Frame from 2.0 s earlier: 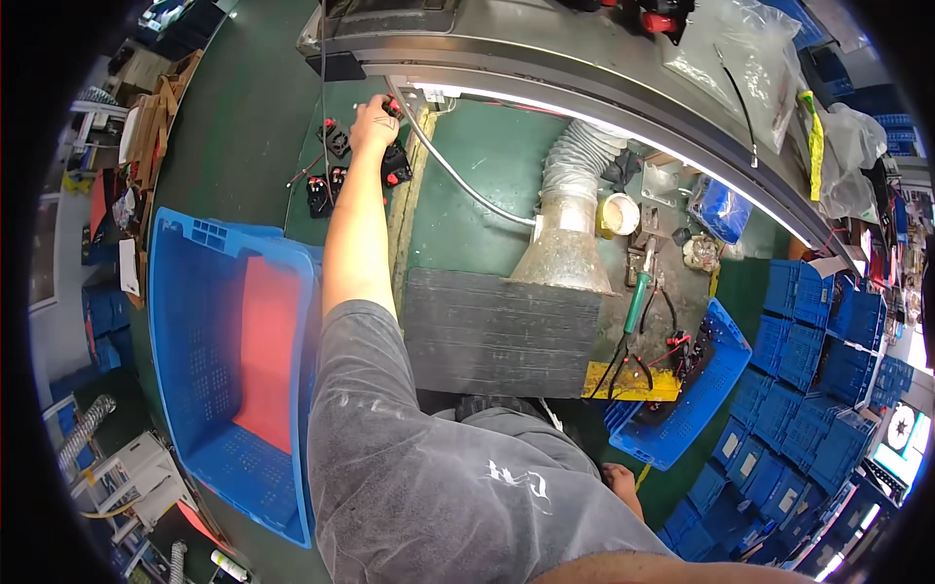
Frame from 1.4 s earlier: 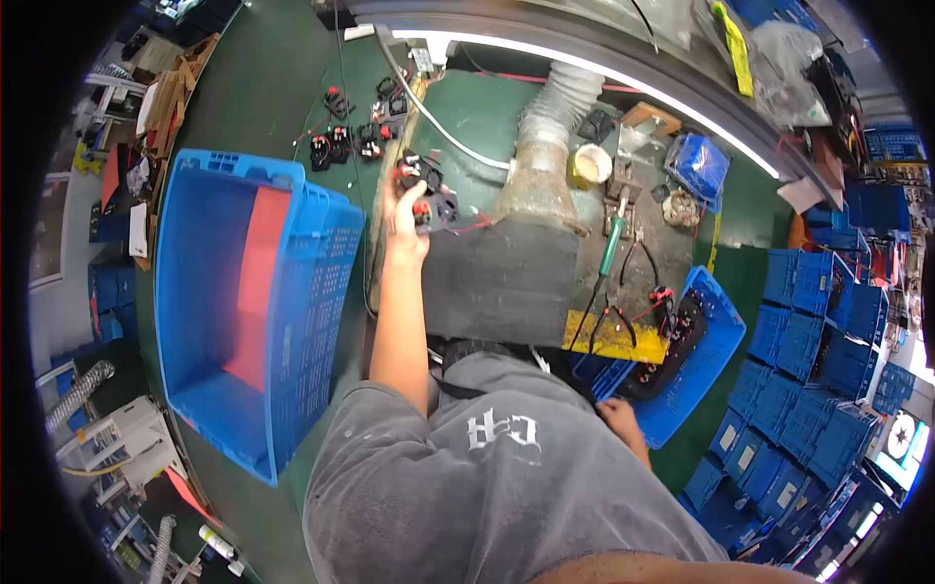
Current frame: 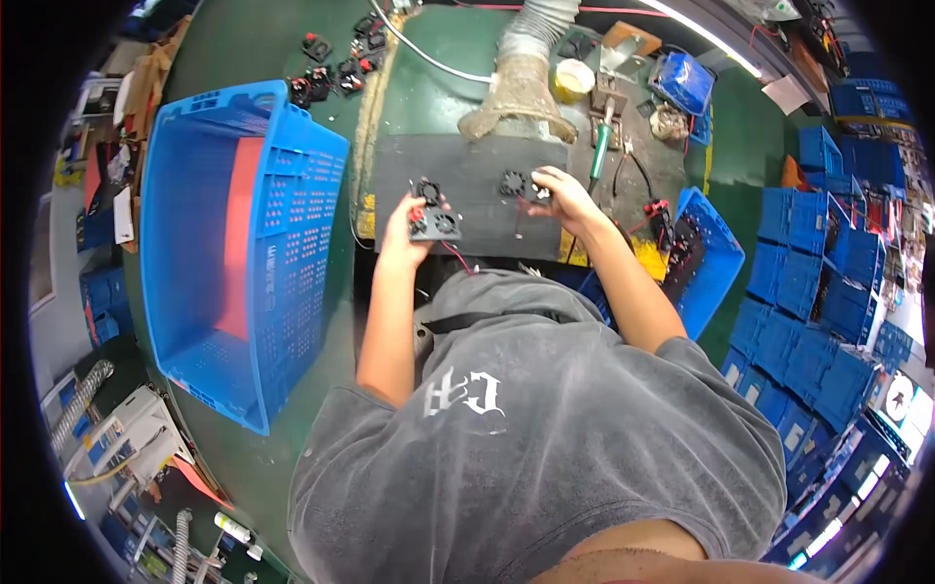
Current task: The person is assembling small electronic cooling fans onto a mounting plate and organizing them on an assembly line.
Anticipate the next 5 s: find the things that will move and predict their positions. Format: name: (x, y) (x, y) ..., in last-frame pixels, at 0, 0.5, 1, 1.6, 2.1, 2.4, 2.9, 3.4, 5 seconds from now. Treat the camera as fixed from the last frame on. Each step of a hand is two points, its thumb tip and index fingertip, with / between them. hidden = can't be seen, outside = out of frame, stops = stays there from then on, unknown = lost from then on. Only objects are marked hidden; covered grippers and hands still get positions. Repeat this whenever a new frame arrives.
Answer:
black cooling fan module: (522, 187) (512, 170) stops
black cooling fan module: (428, 196) (439, 190) (471, 178) (481, 181) (485, 216) (475, 229) (460, 221) (438, 192) (415, 187)
black cooling fan module: (434, 225) (442, 221) (466, 214) (510, 220) (563, 234) (565, 238) (548, 235) (524, 218) (454, 194)
left hand: (423, 202)/(427, 188) (428, 197)/(441, 186) (453, 199)/(470, 176) (474, 198)/(483, 178) (474, 221)/(486, 209) (472, 238)/(475, 227) (464, 236)/(460, 226) (444, 205)/(438, 195) (410, 185)/(415, 180)
right hand: (535, 175)/(530, 176) (535, 180)/(517, 180) (514, 218)/(513, 213) (522, 224)/(523, 214) (583, 237)/(563, 218) (584, 222)/(551, 215) (567, 205)/(543, 215) (542, 183)/(518, 207) (451, 184)/(449, 191)

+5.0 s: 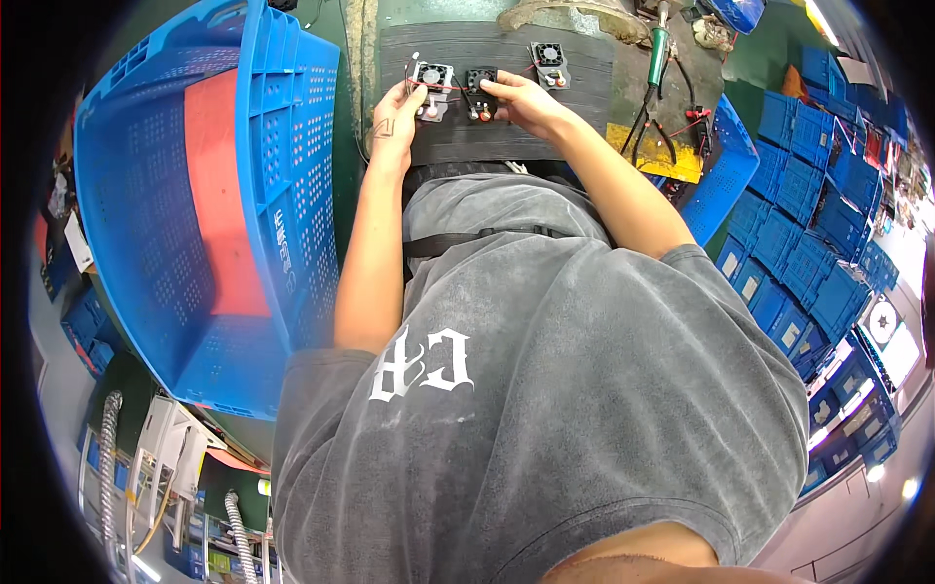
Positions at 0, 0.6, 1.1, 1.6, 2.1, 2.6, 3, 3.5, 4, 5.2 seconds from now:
black cooling fan module: (431, 89) (458, 111) (459, 121) (468, 121) (446, 114) (443, 99) (443, 90) (453, 93) (440, 98) (431, 80)
black cooling fan module: (481, 93) (515, 51) (499, 37) (460, 43) (504, 51) (503, 77) (501, 85) (492, 95) (493, 96) (466, 88)
left hand: (425, 88)/(428, 81) (450, 109)/(445, 92) (445, 114)/(448, 97) (456, 107)/(458, 96) (433, 94)/(432, 92) (422, 88)/(423, 89) (424, 88)/(420, 86) (454, 97)/(435, 69) (441, 85)/(439, 83) (422, 75)/(428, 68)
right hand: (477, 82)/(472, 89) (518, 39)/(519, 45) (508, 22)/(504, 23) (458, 31)/(444, 23) (510, 38)/(503, 38) (511, 62)/(509, 63) (503, 72)/(510, 77) (495, 83)/(489, 83) (494, 87)/(493, 92) (467, 74)/(464, 76)

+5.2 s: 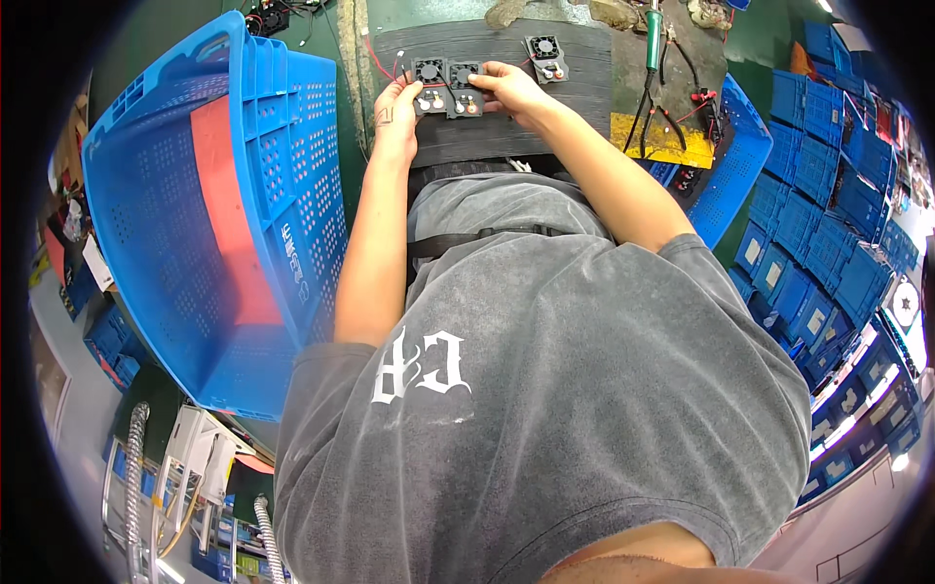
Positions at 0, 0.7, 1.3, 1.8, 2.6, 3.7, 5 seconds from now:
black cooling fan module: (546, 58) (546, 58) (546, 58) (546, 58) (546, 58) (501, 66) (461, 49)
black cooling fan module: (430, 85) (416, 68) (405, 60) (402, 66) (401, 65) (403, 62) (405, 52)
black cooling fan module: (465, 89) (448, 64) (442, 61) stops
left hand: (420, 81)/(425, 73) (405, 66)/(408, 60) (401, 57)/(385, 58) (387, 64)/(382, 70) (425, 86)/(381, 64) (380, 66)/(373, 69) (446, 89)/(421, 37)
right hand: (464, 75)/(463, 78) (446, 55)/(458, 56) (449, 50)/(469, 47) (441, 51)/(457, 45) (458, 84)/(464, 51) (495, 98)/(508, 62) (467, 81)/(461, 40)

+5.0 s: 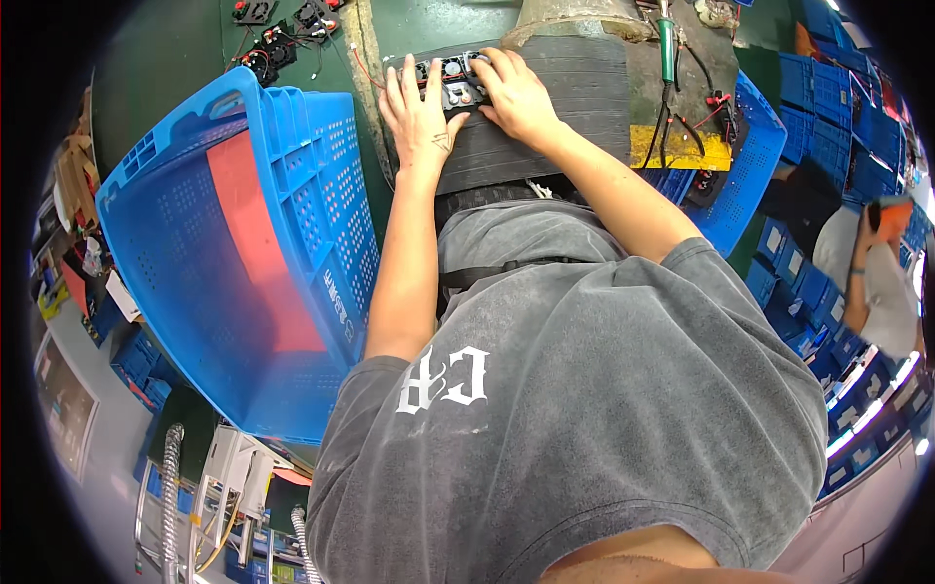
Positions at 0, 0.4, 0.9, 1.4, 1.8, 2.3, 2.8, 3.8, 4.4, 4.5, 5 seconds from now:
black cooling fan module: hidden hidden hidden hidden hidden hidden (600, 175) (558, 79) (568, 87) (571, 92) (578, 104)
black cooling fan module: hidden hidden hidden hidden hidden hidden (521, 117) (439, 190) (454, 145) (460, 140) (479, 139)
black cooling fan module: hidden hidden hidden hidden hidden hidden hidden (476, 182) (478, 161) (480, 160) hidden
left hand: (466, 113)/(435, 63) (446, 114)/(426, 63) (449, 84)/(425, 47) outside (356, 3)/outside outside (548, 143)/(554, 88) (454, 208)/(461, 167) (467, 173)/(463, 138) (465, 169)/(469, 135) (504, 162)/(493, 125)
right hand: (486, 103)/(476, 62) (473, 101)/(453, 68) (498, 116)/(483, 78) (603, 175)/(603, 150) (624, 190)/(627, 169) (630, 160)/(628, 143) (585, 192)/(598, 148) (580, 87)/(563, 89) (581, 112)/(564, 90) (583, 115)/(570, 95) (584, 138)/(578, 116)

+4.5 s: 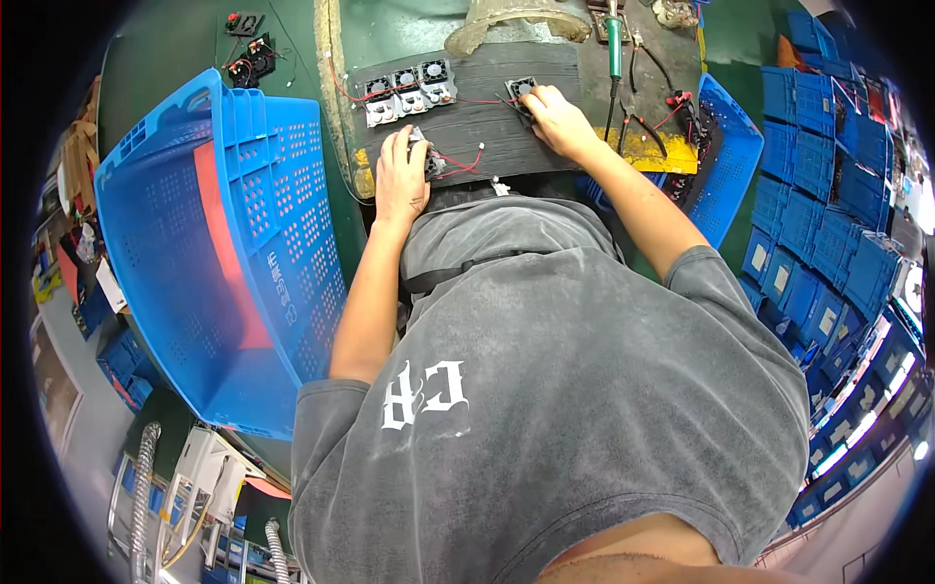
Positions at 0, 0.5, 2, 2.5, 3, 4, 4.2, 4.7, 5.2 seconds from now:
black cooling fan module: (524, 98) (522, 104) (466, 76) stops
black cooling fan module: (421, 149) (435, 146) (436, 154) (436, 154) (436, 154) (445, 146) (447, 145) (511, 121) (536, 112)
black cooling fan module: (434, 165) hidden (421, 165) (421, 165) (421, 165) (424, 162) (421, 158) (443, 147) (431, 151)
left hand: (421, 175)/(423, 141) (454, 165)/(442, 129) (410, 88)/(394, 66) (433, 109)/(433, 78) (431, 112)/(434, 84) (423, 166)/(418, 145) (415, 163)/(412, 145) (458, 144)/(448, 125) (494, 134)/(496, 131)
right hand: (537, 121)/(524, 101) (532, 139)/(523, 116) (475, 108)/(464, 83) (464, 108)/(455, 84) (465, 106)/(455, 83) (443, 152)/(432, 132) (471, 133)/(468, 120) (541, 115)/(534, 112) (570, 113)/(561, 111)

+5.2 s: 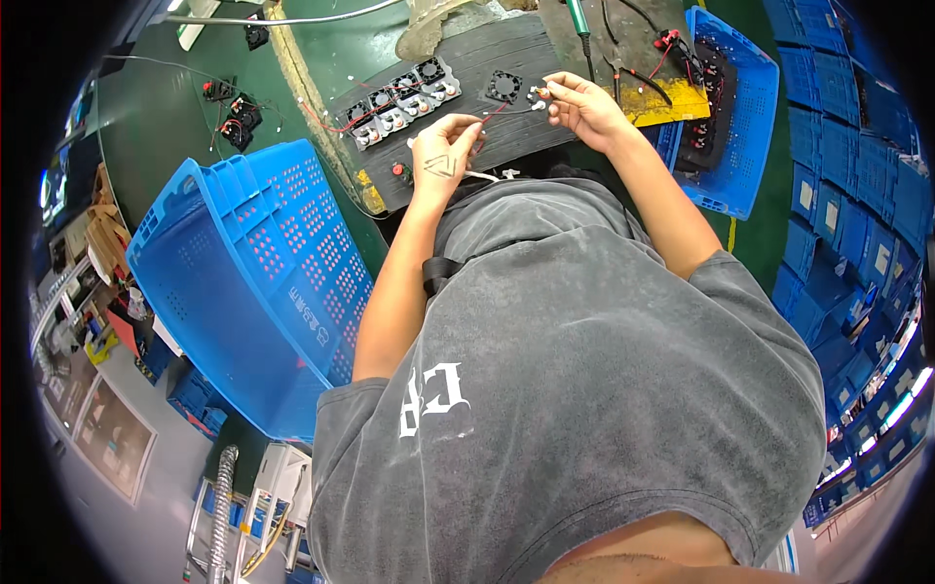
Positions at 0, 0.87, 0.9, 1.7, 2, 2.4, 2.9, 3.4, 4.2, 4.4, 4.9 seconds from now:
black cooling fan module: (516, 92) (490, 62) (491, 61) (467, 63) stops
black cooling fan module: (406, 169) (406, 169) (406, 169) (406, 169) (406, 169) (412, 159) (405, 164) (402, 148) (489, 146) (503, 139) (502, 114)
left hand: (478, 126)/(480, 122) (430, 110)/(433, 108) (425, 106)/(429, 101) (389, 90)/(383, 84) (406, 136)/(389, 122) (431, 177)/(398, 141) (418, 182)/(395, 156) (408, 167)/(420, 145) (409, 131)/(422, 112) (420, 130)/(433, 127) (431, 116)/(438, 112)
right hand: (550, 85)/(541, 84) (516, 62)/(513, 62) (516, 62)/(513, 62) (489, 78)/(483, 54) (480, 90)/(466, 71) (478, 86)/(465, 70) (480, 86)/(467, 66) (492, 126)/(480, 116) (510, 177)/(488, 157) (519, 175)/(501, 155) (516, 145)/(502, 131)

